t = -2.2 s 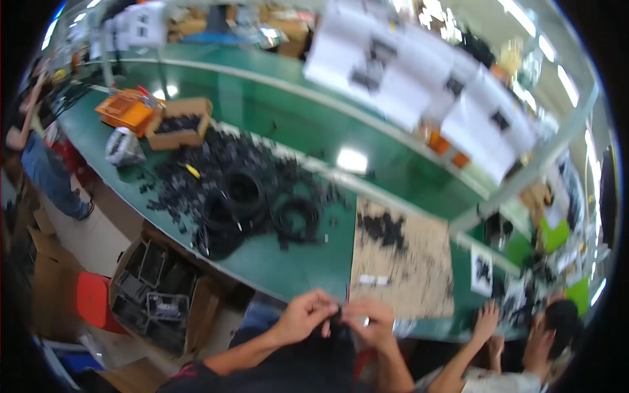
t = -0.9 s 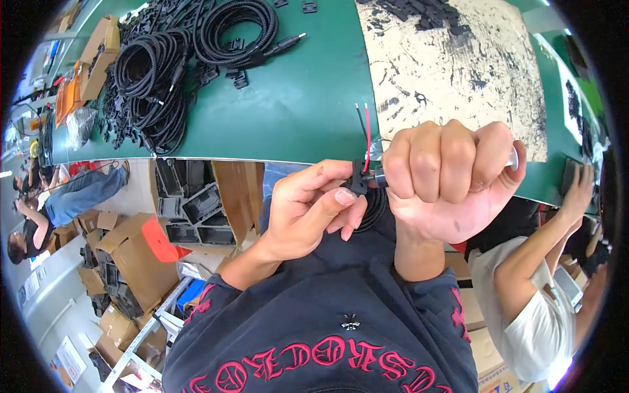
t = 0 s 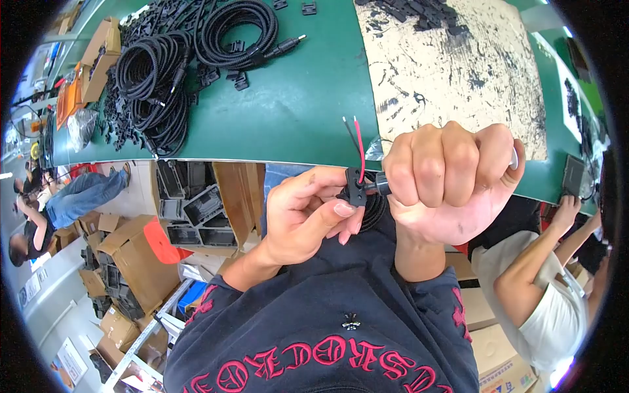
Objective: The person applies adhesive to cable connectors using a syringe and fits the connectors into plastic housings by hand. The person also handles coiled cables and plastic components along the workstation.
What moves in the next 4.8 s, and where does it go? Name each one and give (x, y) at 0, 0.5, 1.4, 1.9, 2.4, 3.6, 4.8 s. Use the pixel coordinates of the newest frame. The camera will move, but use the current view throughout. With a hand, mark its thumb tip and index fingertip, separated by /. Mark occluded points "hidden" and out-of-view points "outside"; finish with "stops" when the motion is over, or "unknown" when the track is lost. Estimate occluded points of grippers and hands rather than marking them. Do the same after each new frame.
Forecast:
white adhesive syringe: (442, 172) (442, 209) (453, 58) stops
coiled black cable with connector: (362, 208) (348, 207) (321, 215) (312, 212) (270, 243) hidden (328, 215)
gray plastic housing: (203, 206) (203, 206) (203, 206) (197, 210) (249, 210) (266, 223) (281, 212)
left hand: (346, 206)/(363, 184) (356, 198)/(342, 166) (199, 212)/(195, 209) (187, 215)/(184, 220) (206, 213)/(226, 215) (225, 225)/(246, 223) (260, 220)/(271, 223)
right hand: (525, 140)/(486, 190) (532, 261)/(448, 248) (349, 118)/(352, 89) (329, 137)/(328, 116) (257, 217)/(244, 210) (260, 239)/(254, 231) (276, 226)/(273, 223)

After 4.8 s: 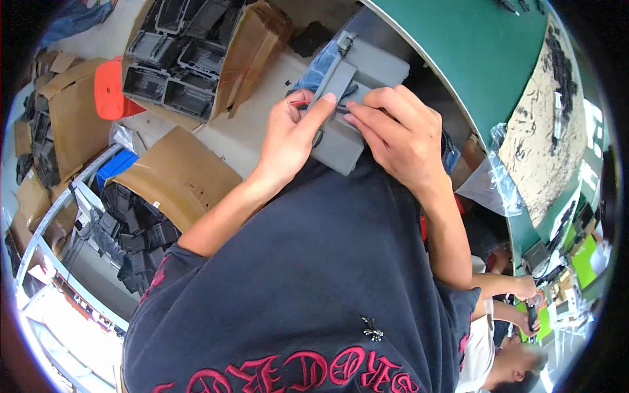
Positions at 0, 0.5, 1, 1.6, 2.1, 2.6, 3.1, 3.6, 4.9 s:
coiled black cable with connector: (442, 152) (448, 146) (452, 196) (546, 225) (541, 227) stops
gray plastic housing: (346, 103) (342, 97) outside (573, 188) (573, 181) stops
coiled black cable with connector: hidden hidden hidden hidden hidden hidden (468, 181) (472, 160) (472, 162)
small flat black gasket: hidden hidden hidden hidden hidden hidden hidden (572, 123) (543, 170)
left hand: (328, 96)/(332, 109) (296, 96)/(313, 102) unknown
right hand: (358, 118)/(362, 113) (368, 118)/(377, 102) (460, 238)/(458, 219) (544, 223)/(549, 227) unknown

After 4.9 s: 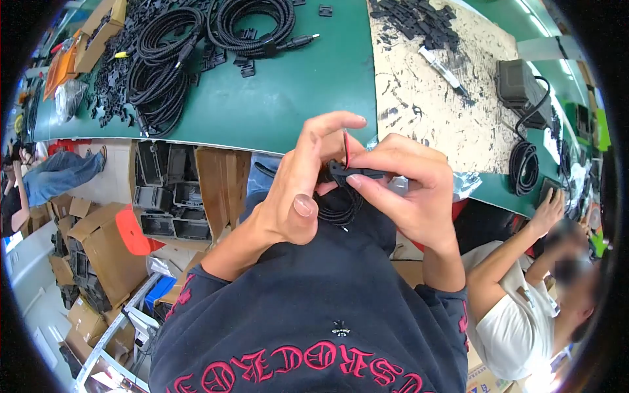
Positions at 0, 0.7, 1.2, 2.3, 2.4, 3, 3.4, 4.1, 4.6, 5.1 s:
white adhesive syringe: (445, 75) (445, 75) (445, 75) (445, 75) (445, 75) (440, 68) (446, 119) (410, 120) (413, 121) (405, 114)
coiled black cable with connector: (336, 201) (334, 201) (333, 219) (328, 204) (332, 199) (328, 194) (328, 196) (319, 197) stops
small flat black gasket: (359, 175) (348, 167) hidden (326, 150) (319, 144) (291, 129) (326, 145) (327, 145) (326, 150) (326, 152)
left hand: (311, 196)/(349, 117) (362, 209)/(335, 157) (358, 214)/(337, 203) (337, 166)/(315, 127) (318, 155)/(307, 123) (289, 143)/(303, 117) (318, 153)/(345, 143) (319, 158)/(347, 147) (309, 157)/(347, 158) (310, 163)/(348, 160)
right hand: (360, 182)/(353, 160) (363, 177)/(348, 142) (359, 209)/(343, 180) (348, 168)/(347, 152) (346, 159)/(342, 142) (434, 61)/(446, 53) (492, 85)/(481, 71) (469, 68)/(448, 113) (467, 68)/(452, 117) (458, 63)/(444, 114)

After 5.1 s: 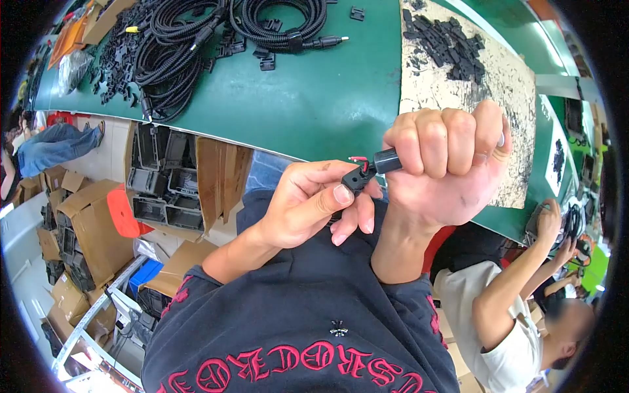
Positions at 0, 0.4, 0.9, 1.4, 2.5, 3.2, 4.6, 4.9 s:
white adhesive syringe: (440, 150) (440, 155) (429, 184) (437, 89) stops
coiled black cable with connector: (339, 216) (336, 216) (337, 214) (307, 229) (267, 227) (277, 243) (305, 212) (338, 208)
gray plastic housing: hidden hidden (175, 187) (175, 187) (156, 222) (200, 246) (229, 204) (152, 191)
small flat black gasket: (358, 178) (354, 172) (349, 170) (314, 127) (244, 208) (224, 222) hidden hidden
left hand: (342, 188)/(377, 187) (345, 192)/(366, 173) (354, 194)/(348, 167) (324, 145)/(305, 133) (131, 200)/(149, 207) (178, 205)/(195, 213) (208, 221)/(204, 209) (120, 246)/(106, 229)
right hand: (509, 123)/(484, 166) (510, 128)/(487, 169) (527, 173)/(476, 206) (420, 109)/(437, 77) (251, 215)/(236, 191) (236, 227)/(227, 210) (274, 231)/(273, 222) (319, 230)/(321, 209)

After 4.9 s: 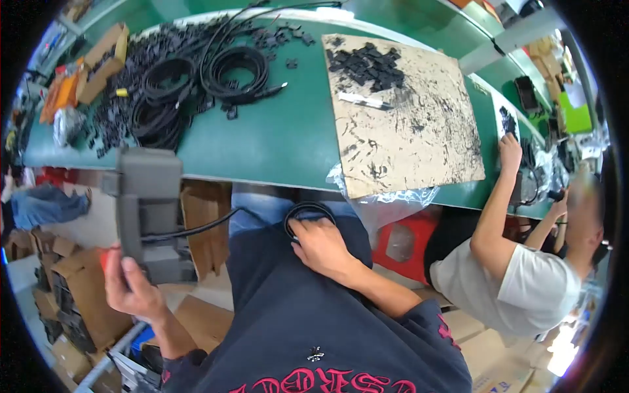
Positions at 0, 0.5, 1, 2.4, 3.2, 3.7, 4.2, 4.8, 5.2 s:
coiled black cable with connector: (310, 222) (491, 169) (475, 162) stops
gray plastic housing: (152, 214) (470, 79) (441, 80) stops
coiled black cable with connector: (237, 74) (237, 74) (237, 74) (279, 215) (261, 170) (282, 192) (278, 205) (282, 208) (272, 208)
small flat black gasket: hidden hidden hidden hidden hidden (327, 50) (267, 79) (241, 143) (235, 164)
left hand: (124, 259)/(112, 245) (433, 56)/(442, 57) outside/(225, 16) (207, 168)/(220, 179) (197, 148)/(204, 146) (225, 144)/(233, 142) (216, 136)/(224, 134) (233, 160)/(236, 155) (168, 176)/(230, 138)
right hand: (297, 243)/(294, 224) (487, 179)/(496, 164) (249, 97)/(252, 74) (280, 88)/(280, 90) outside (331, 50)/(323, 44) (284, 83)/(269, 71) (251, 149)/(240, 132) (253, 165)/(244, 151)

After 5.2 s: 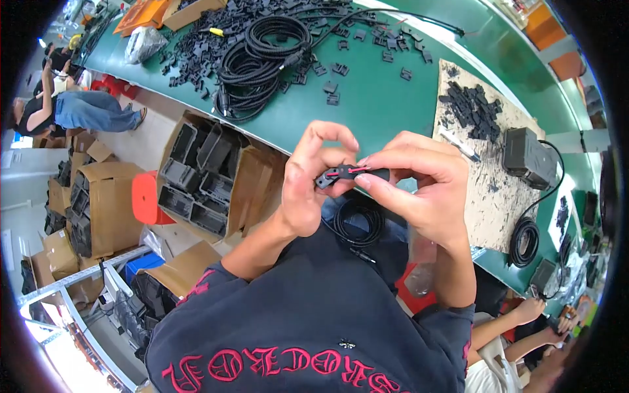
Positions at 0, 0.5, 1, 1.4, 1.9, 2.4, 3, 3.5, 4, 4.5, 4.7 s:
white adhesive syringe: (459, 145) (459, 145) (459, 145) (459, 145) (459, 145) (465, 136) (458, 172) (457, 172) (456, 172) (452, 193) (463, 203)
coiled black cable with connector: (358, 222) (349, 241) (312, 253) (315, 257) (369, 238) (369, 199) (385, 204) (384, 205) (387, 205) (378, 207) (372, 206)
small flat black gasket: (354, 174) (359, 176) (363, 179) (364, 189) (385, 182) (366, 152) (396, 175) stops
left hand: (287, 164)/(350, 138) (376, 200)/(355, 126) (356, 198)/(353, 177) (356, 206)/(359, 190) (374, 207)/(379, 164) (361, 163)/(373, 149) (389, 184)/(402, 175) (386, 180)/(402, 180) (385, 186)/(402, 177) (390, 195)/(393, 169) (387, 191)/(385, 167)
right hand: (368, 181)/(367, 164) (371, 170)/(367, 161) (382, 181)/(376, 167) (375, 201)/(381, 191) (390, 199)/(394, 184) (456, 142)/(465, 130) (506, 155)/(496, 157) unknown

